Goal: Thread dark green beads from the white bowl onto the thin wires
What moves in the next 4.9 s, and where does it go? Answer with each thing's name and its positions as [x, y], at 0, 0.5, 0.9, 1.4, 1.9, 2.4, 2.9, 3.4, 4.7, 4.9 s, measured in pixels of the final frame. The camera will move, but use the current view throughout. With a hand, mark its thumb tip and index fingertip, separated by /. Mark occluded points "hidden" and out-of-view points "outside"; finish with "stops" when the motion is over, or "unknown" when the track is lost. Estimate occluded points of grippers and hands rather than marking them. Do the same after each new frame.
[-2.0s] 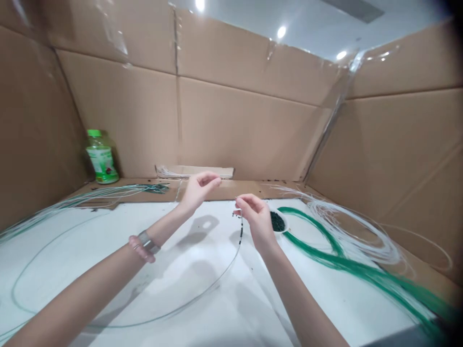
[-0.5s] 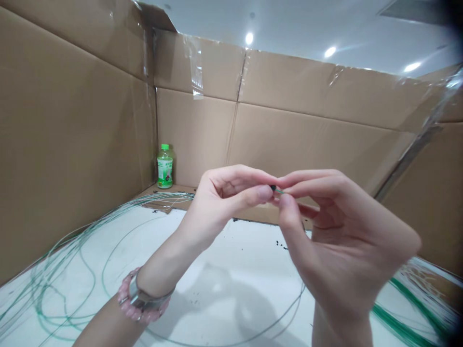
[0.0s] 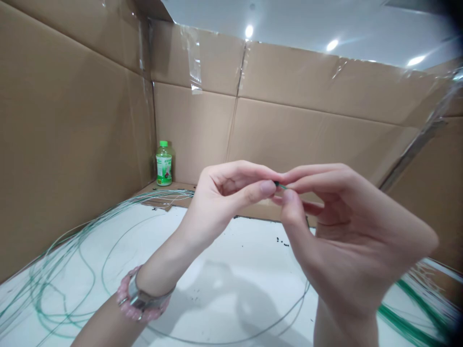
pair of thin green and white beaded wires: [306, 288] [305, 286] [305, 284] [315, 294] [304, 262] [302, 263] [301, 271] [297, 271] [291, 251] [293, 254]
dark green bead: [276, 184] [277, 181] [278, 183] [284, 187] [282, 185] [277, 180] [277, 182] [278, 180] [268, 185] [267, 187]
left hand: [277, 183]/[286, 181] [279, 177]/[287, 181] [281, 178]/[291, 181] [286, 186]/[295, 185] [287, 192]/[293, 186] [279, 180]/[285, 185] [279, 181]/[286, 186] [288, 191]/[285, 183] [265, 194]/[276, 187] [267, 195]/[276, 189]
right hand: [280, 199]/[283, 194] [279, 200]/[283, 192] [282, 196]/[284, 191] [286, 201]/[284, 197] [284, 194]/[283, 193] [283, 190]/[283, 187] [280, 192]/[283, 190] [274, 194]/[282, 190] [270, 185]/[269, 197] [269, 185]/[271, 199]

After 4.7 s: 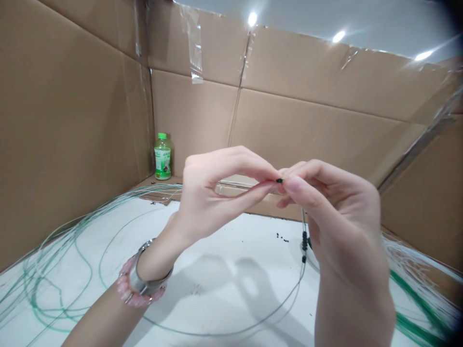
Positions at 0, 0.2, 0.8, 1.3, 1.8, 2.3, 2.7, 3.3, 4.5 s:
pair of thin green and white beaded wires: [305, 253] [306, 256] [300, 250] [308, 268] [305, 261] [297, 246] [293, 252] [286, 245] [287, 245]
dark green bead: [279, 180] [278, 182] [271, 172] [275, 176] [277, 179] [276, 177] [273, 173] [273, 170] [270, 173]
left hand: [275, 190]/[289, 182] [277, 190]/[289, 184] [283, 186]/[281, 178] [274, 187]/[282, 176] [277, 184]/[283, 186] [275, 181]/[282, 183] [277, 182]/[278, 181] [282, 179]/[274, 176] [267, 170]/[274, 184]
right hand: [280, 180]/[280, 193] [279, 180]/[281, 195] [281, 184]/[276, 179] [281, 187]/[281, 192] [280, 189]/[281, 193] [282, 180]/[277, 194] [279, 181]/[278, 186] [278, 183]/[275, 175] [279, 187]/[271, 184]

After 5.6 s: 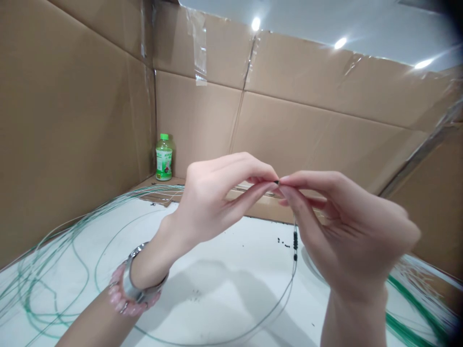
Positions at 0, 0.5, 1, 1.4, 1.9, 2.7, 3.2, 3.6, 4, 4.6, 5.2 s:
pair of thin green and white beaded wires: [295, 252] [289, 246] [308, 275] [306, 279] [301, 270] [291, 248] [296, 255] [293, 254] [271, 241] [305, 257] [414, 246]
dark green bead: [277, 181] [274, 178] [274, 177] [275, 178] [275, 178] [274, 178] [275, 183] [271, 200] [268, 213] [314, 210] [415, 201]
left hand: [274, 182]/[275, 189] [270, 176]/[270, 186] [270, 175]/[271, 185] [274, 176]/[272, 187] [272, 177]/[272, 186] [271, 176]/[273, 187] [270, 177]/[276, 192] [267, 177]/[271, 188] [264, 177]/[263, 188] [272, 190]/[271, 197] [283, 242]/[282, 236]
right hand: [286, 191]/[285, 189] [284, 187]/[287, 189] [289, 186]/[287, 188] [287, 186]/[283, 187] [285, 186]/[282, 192] [289, 187]/[302, 159] [295, 186]/[307, 159] [281, 184]/[315, 149] [271, 225]/[264, 200] [296, 194]/[301, 191] [399, 174]/[416, 180]

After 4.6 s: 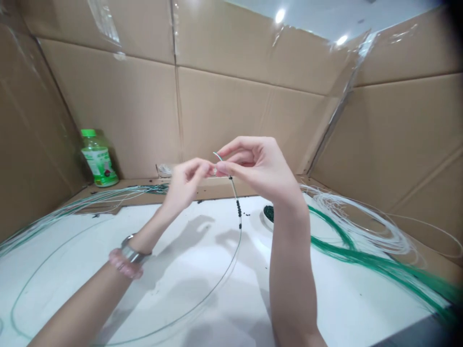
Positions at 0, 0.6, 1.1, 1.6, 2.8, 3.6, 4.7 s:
pair of thin green and white beaded wires: [239, 220] [287, 187] [275, 182] [244, 203] [186, 227] [189, 226] [182, 221]
dark green bead: [231, 177] [288, 151] hidden hidden hidden hidden hidden
dark green bead: hidden hidden hidden [189, 155] [186, 150] [177, 152] [172, 149]
left hand: [212, 169]/[217, 175] [244, 213]/[244, 208] [248, 208]/[248, 203] [189, 151]/[187, 152] [175, 143]/[186, 147] [179, 154]/[176, 148] [178, 155]/[174, 147]
right hand: [213, 166]/[218, 163] [275, 129]/[285, 133] [255, 136]/[256, 144] [208, 151]/[210, 159] [182, 154]/[174, 163] [184, 156]/[171, 157] [177, 153]/[164, 159]

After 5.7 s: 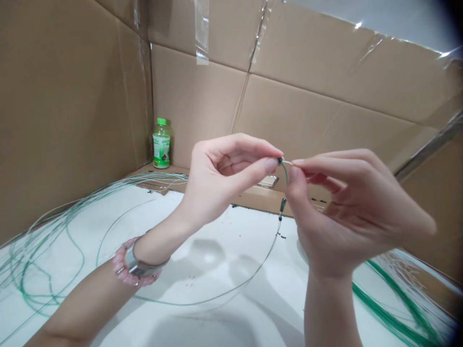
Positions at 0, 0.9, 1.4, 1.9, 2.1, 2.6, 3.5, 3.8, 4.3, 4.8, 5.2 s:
pair of thin green and white beaded wires: [281, 213] [281, 216] [288, 226] [288, 226] [288, 226] [289, 231] [289, 233] [289, 233] [293, 241] [290, 232] [280, 227]
left hand: [279, 163]/[282, 159] [278, 164]/[284, 160] [280, 166]/[285, 164] [277, 168]/[287, 163] [276, 167]/[287, 164] [275, 166]/[287, 165] [279, 169]/[285, 165] [279, 169]/[284, 165] [279, 170]/[286, 168] [273, 165]/[278, 168] [268, 168]/[267, 172]
right hand: [289, 170]/[293, 173] [284, 174]/[289, 175] [286, 176]/[288, 176] [285, 179]/[292, 178] [287, 180]/[294, 180] [288, 179]/[294, 184] [288, 181]/[293, 183] [290, 181]/[294, 184] [285, 181]/[287, 184] [277, 172]/[273, 167] [264, 185]/[272, 189]

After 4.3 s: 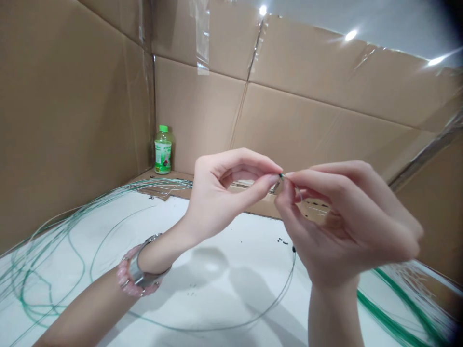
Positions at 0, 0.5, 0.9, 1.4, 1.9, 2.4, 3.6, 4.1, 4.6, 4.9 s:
pair of thin green and white beaded wires: [294, 250] [290, 240] [281, 234] [303, 253] [408, 266] [411, 259] [395, 258] [387, 253] [383, 256] [381, 258]
dark green bead: hidden hidden hidden hidden hidden hidden [324, 189] [322, 188] [317, 188] [312, 191]
left hand: [279, 178]/[285, 177] [272, 174]/[277, 176] [268, 176]/[267, 179] [277, 180]/[274, 183] [285, 241]/[282, 234] [295, 215]/[290, 215] [341, 189]/[329, 187] [340, 187]/[322, 187] [323, 190]/[324, 190] [310, 192]/[324, 195]
right hand: [285, 188]/[286, 192] [276, 180]/[273, 176] [265, 192]/[272, 196] [286, 191]/[283, 193] [416, 181]/[417, 191] [383, 181]/[388, 189] [324, 201]/[335, 204] [321, 202]/[332, 205] [321, 205]/[329, 214] [325, 206]/[327, 223]

